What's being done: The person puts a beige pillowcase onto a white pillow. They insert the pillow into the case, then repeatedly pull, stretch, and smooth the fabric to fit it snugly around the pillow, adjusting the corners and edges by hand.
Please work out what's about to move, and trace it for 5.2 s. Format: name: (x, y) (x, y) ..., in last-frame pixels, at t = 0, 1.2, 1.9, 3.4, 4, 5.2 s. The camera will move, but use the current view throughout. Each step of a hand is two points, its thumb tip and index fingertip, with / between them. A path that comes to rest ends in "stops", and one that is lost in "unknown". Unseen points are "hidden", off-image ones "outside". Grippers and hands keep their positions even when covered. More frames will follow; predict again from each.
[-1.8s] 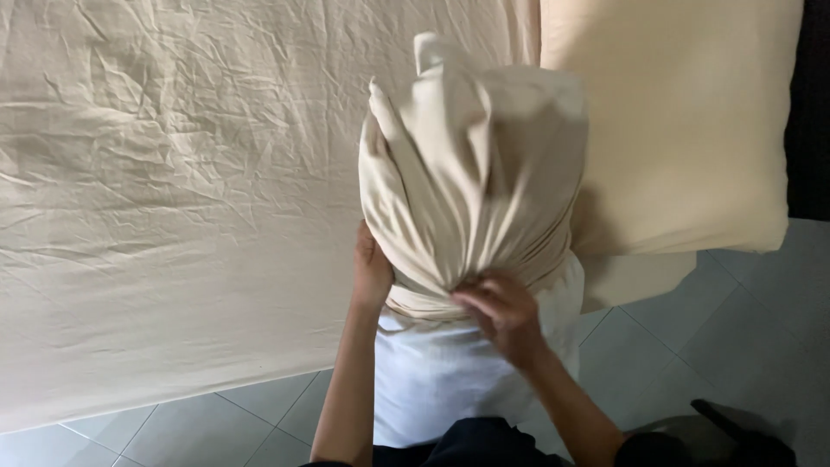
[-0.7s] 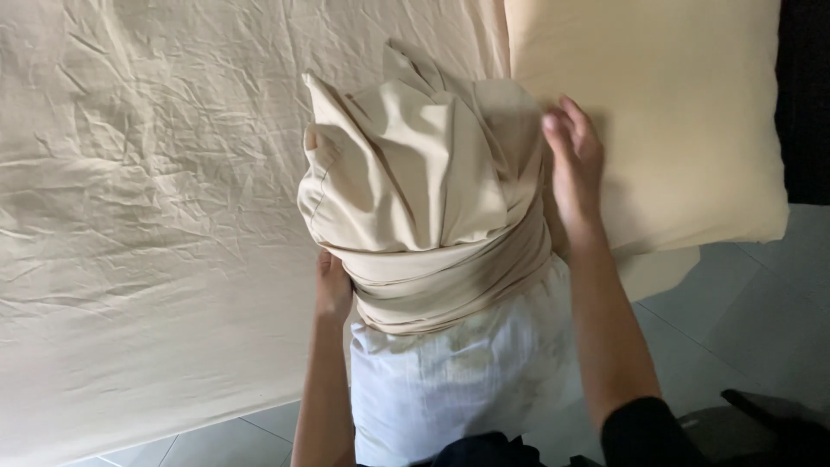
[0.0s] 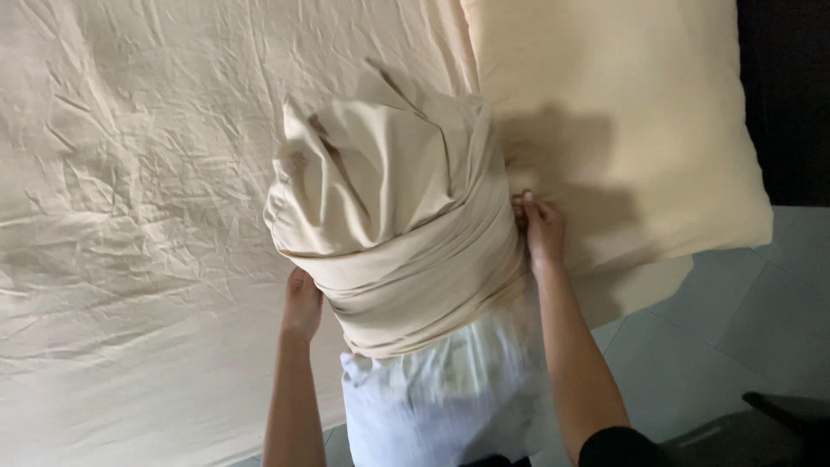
beige pillowcase: (402, 227) (380, 235) (378, 226) (388, 199) (364, 211) (419, 200)
white pillow: (441, 389) (437, 392) (448, 378) (438, 370) (456, 380) (462, 369)
left hand: (305, 251)/(321, 241) (493, 260)/(494, 256) (417, 212)/(427, 205) (462, 312)/(432, 232) (401, 328)/(382, 304) (479, 348)/(477, 317)
right hand: (525, 193)/(515, 203) (497, 174)/(493, 168) (477, 228)/(476, 216) (469, 295)/(486, 254) (463, 303)/(447, 283) (509, 296)/(523, 273)

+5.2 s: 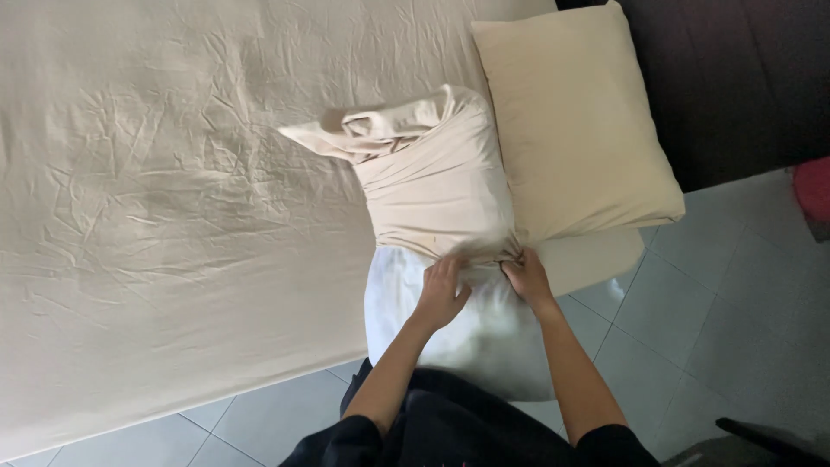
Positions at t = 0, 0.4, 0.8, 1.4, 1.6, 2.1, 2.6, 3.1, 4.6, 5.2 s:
beige pillowcase: (431, 179) (455, 183) (446, 184) (457, 180) (452, 195) (458, 183) (464, 185) (421, 189) (434, 215) (423, 214)
white pillow: (456, 318) (457, 317) (444, 322) (446, 326) (438, 335) (447, 316) (443, 332) (440, 326) (453, 354) (434, 348)
left hand: (469, 287)/(469, 262) (393, 289)/(392, 276) (394, 245)/(373, 238) (414, 267)/(407, 280) (390, 262)/(398, 269) (403, 227)/(408, 238) (417, 246)/(423, 245) (413, 265)/(370, 252) (401, 281)/(367, 260) (392, 280)/(358, 259)
right hand: (499, 264)/(512, 253) (493, 237)/(496, 208) (457, 270)/(453, 263) (426, 217)/(428, 209) (431, 262)/(431, 260) (421, 246)/(425, 221) (429, 275)/(425, 270) (446, 224)/(453, 200) (523, 161)/(531, 162) (519, 180)/(520, 184)

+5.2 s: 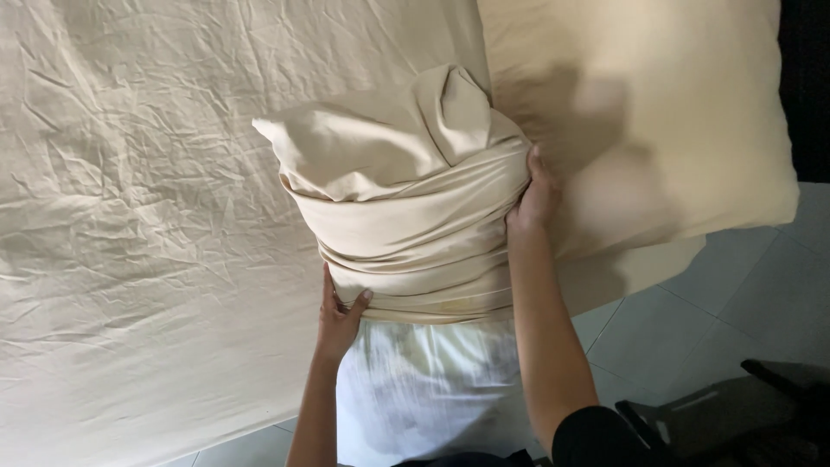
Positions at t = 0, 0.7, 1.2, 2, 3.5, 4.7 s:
beige pillowcase: (405, 201) (409, 200) (414, 199) (425, 178) (416, 189) (371, 189)
white pillow: (431, 383) (444, 388) (443, 384) (455, 365) (427, 392) (405, 399)
left hand: (372, 294)/(326, 262) (483, 265)/(481, 264) (482, 269)/(483, 269) (515, 51)/outside (379, 191)/(379, 197) (371, 208)/(318, 175)
right hand: (535, 148)/(534, 148) (549, 168)/(544, 166) (536, 191)/(532, 191) (551, 182)/(542, 171) (431, 153)/(415, 138) (410, 220)/(409, 224)

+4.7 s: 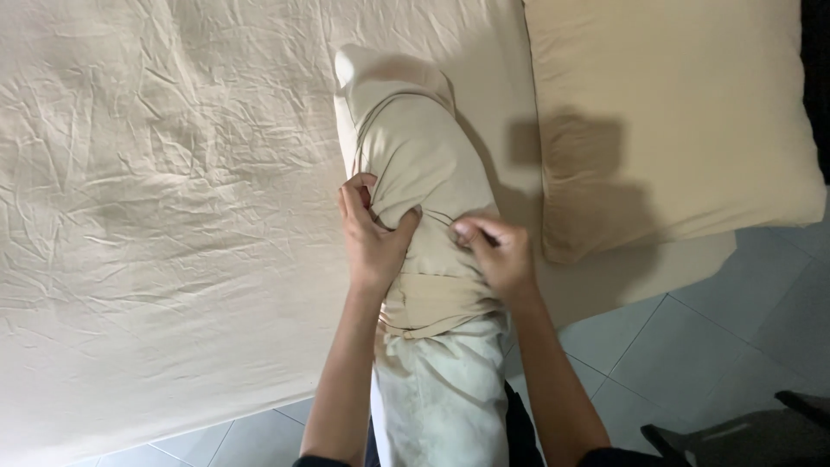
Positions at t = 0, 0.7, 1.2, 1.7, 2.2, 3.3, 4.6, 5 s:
beige pillowcase: (418, 195) (424, 213) (425, 209) (428, 210) (436, 216) (439, 187) (417, 171) (433, 198)
white pillow: (441, 387) (453, 393) (454, 394) (450, 395) (451, 394) (454, 376) (421, 350) (420, 358)
left hand: (416, 212)/(373, 181) (439, 234)/(400, 198) (430, 234)/(398, 216) (437, 242)/(411, 226) (452, 257)/(424, 254) (454, 280)/(442, 303) (436, 305)/(367, 232) (412, 299)/(366, 241)
right hand: (450, 223)/(449, 227) (435, 157)/(430, 152) (460, 196)/(454, 194) (474, 222)/(468, 220) (508, 203)/(502, 199) (496, 245)/(503, 234) (469, 259)/(461, 255) (477, 302)/(473, 280)

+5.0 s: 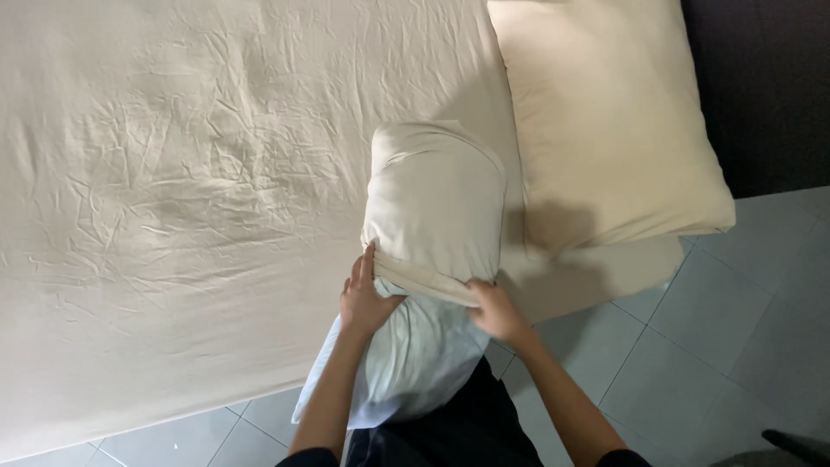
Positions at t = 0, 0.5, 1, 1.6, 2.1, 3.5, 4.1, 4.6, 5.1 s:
beige pillowcase: (434, 211) (436, 214) (467, 212) (452, 206) (432, 210) (407, 211) (405, 214) (443, 224) (446, 218)
white pillow: (409, 353) (388, 352) (435, 347) (416, 339) (402, 345) (389, 344) (373, 347) (388, 349) (396, 341)
left hand: (407, 297)/(372, 243) (373, 296)/(345, 253) (447, 267)/(423, 243) (397, 243)/(387, 225) (361, 239)/(364, 237) (333, 264)/(306, 234) (397, 274)/(391, 230) (416, 177)/(401, 196) (409, 182)/(403, 205)
right hand: (467, 310)/(465, 290) (459, 320)/(454, 315) (477, 189)/(474, 177) (466, 210)/(460, 194) (449, 245)/(445, 235) (465, 242)/(465, 237) (427, 295)/(435, 310) (473, 232)/(499, 207) (463, 221)/(461, 216)

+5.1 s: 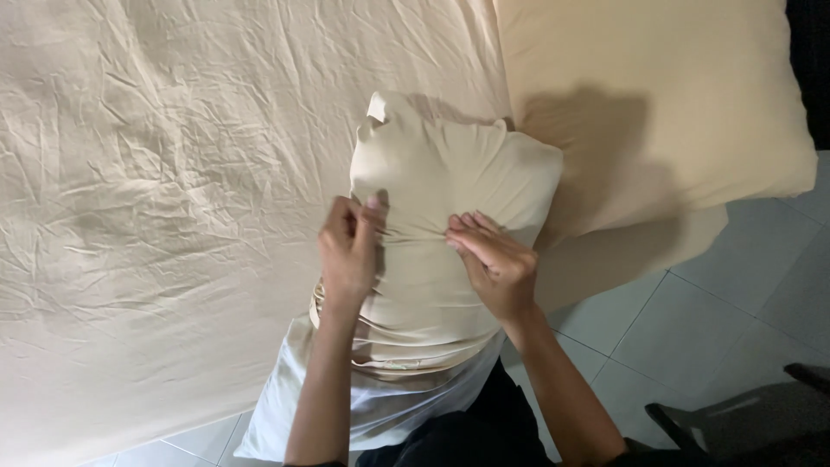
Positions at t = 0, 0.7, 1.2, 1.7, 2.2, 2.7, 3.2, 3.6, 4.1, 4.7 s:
beige pillowcase: (428, 236) (435, 232) (421, 207) (420, 212) (385, 176) (405, 129) (410, 135) (410, 160) (370, 189) (411, 169)
white pillow: (389, 402) (373, 394) (380, 377) (381, 383) (404, 354) (440, 340) (448, 332) (447, 348) (451, 371) (456, 358)
left hand: (374, 200)/(374, 225) (364, 230)/(338, 200) (381, 293)/(331, 243) (370, 305)/(326, 258) (353, 283)/(309, 249) (418, 275)/(383, 228) (423, 262)/(399, 236) (392, 261)/(393, 262) (424, 321)/(412, 328) (439, 301)/(429, 293)
right hand: (449, 236)/(445, 232) (425, 284)/(428, 238) (435, 266)/(439, 254) (452, 295)/(445, 286) (459, 277)/(455, 308) (419, 294)/(424, 290) (441, 243)/(443, 218) (418, 318)/(453, 319) (411, 238)/(402, 224) (448, 255)/(446, 249)

